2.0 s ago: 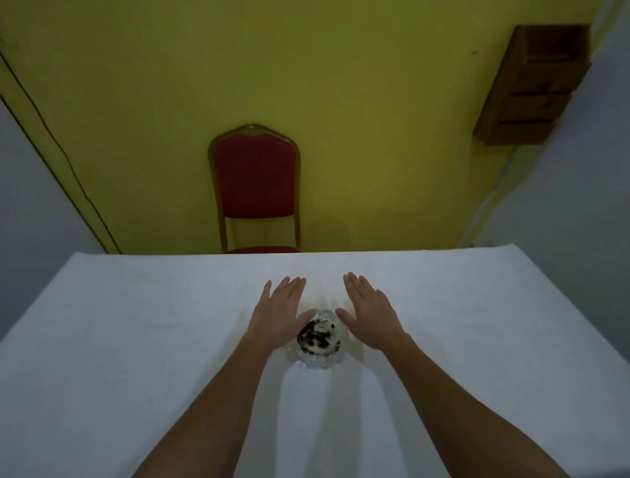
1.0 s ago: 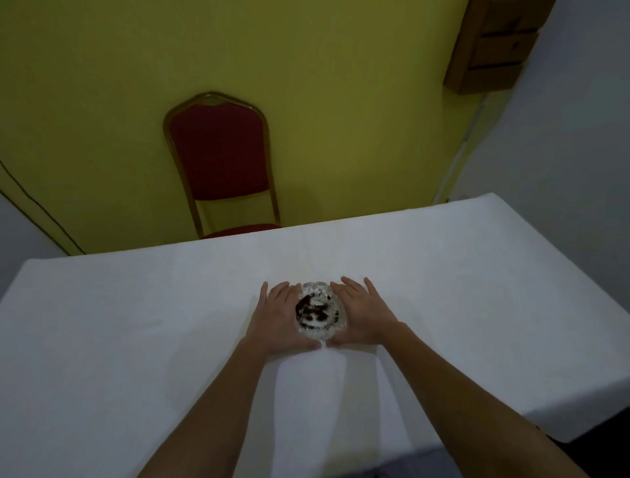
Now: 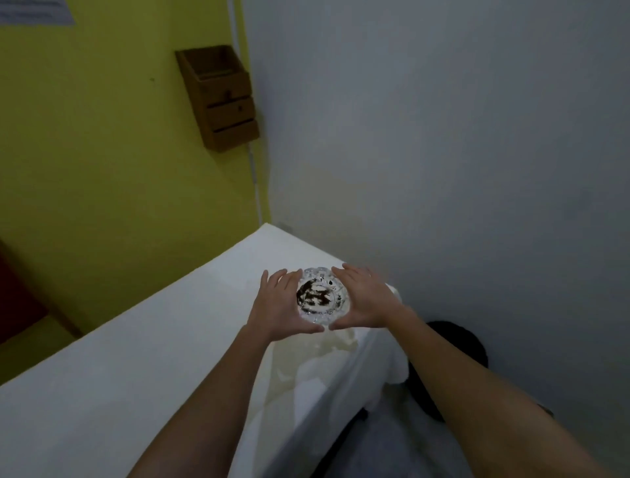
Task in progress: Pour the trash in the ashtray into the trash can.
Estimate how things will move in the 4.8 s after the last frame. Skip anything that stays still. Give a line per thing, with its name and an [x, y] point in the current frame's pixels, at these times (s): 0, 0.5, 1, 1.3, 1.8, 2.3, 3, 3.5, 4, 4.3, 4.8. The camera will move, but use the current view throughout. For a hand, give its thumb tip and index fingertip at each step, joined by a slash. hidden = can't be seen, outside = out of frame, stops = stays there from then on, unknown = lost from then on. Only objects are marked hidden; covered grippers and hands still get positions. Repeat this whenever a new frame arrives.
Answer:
clear glass ashtray: [322, 296] [455, 295] [495, 290] [506, 294] [491, 320] [471, 347] [465, 352] [470, 351] [469, 369] [474, 373] [480, 369]
left hand: [325, 329]/[300, 269] [450, 326]/[433, 272] [488, 310]/[480, 269] [502, 312]/[485, 285] [489, 338]/[473, 311] [467, 362]/[459, 332] [455, 359]/[442, 330] [428, 351]/[423, 336] [431, 352]/[423, 337] [433, 352]/[424, 337] [436, 352]/[429, 334]
right hand: [327, 325]/[333, 265] [458, 321]/[467, 273] [488, 308]/[511, 280] [505, 308]/[521, 285] [490, 340]/[503, 311] [482, 341]/[476, 340] [477, 348]/[473, 343] [482, 355]/[475, 337] [472, 374]/[458, 369] [475, 377]/[463, 375] [482, 370]/[477, 368]

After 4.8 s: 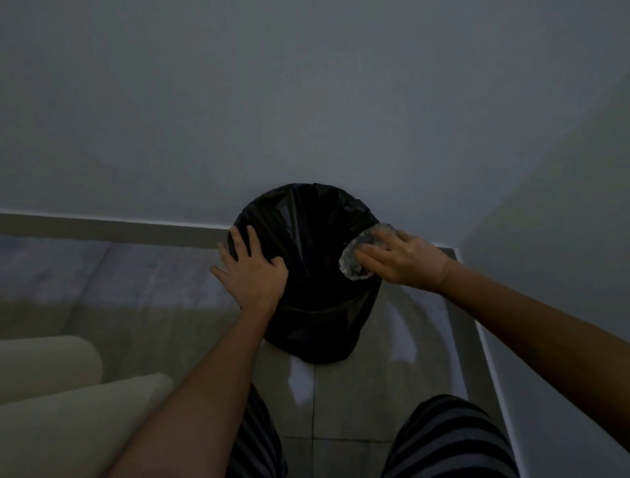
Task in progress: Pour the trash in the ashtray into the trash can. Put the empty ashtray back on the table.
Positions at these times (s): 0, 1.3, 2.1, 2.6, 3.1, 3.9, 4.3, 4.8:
clear glass ashtray: [366, 252] [380, 258] [371, 229] [354, 213] outside hidden hidden hidden
left hand: [273, 259]/[247, 228] [305, 254]/[287, 228] [361, 263]/[332, 200] [367, 255]/[318, 194] unknown
right hand: [371, 251]/[360, 251] [390, 250]/[380, 252] [383, 228]/[384, 223] [367, 242]/[369, 177] outside unknown

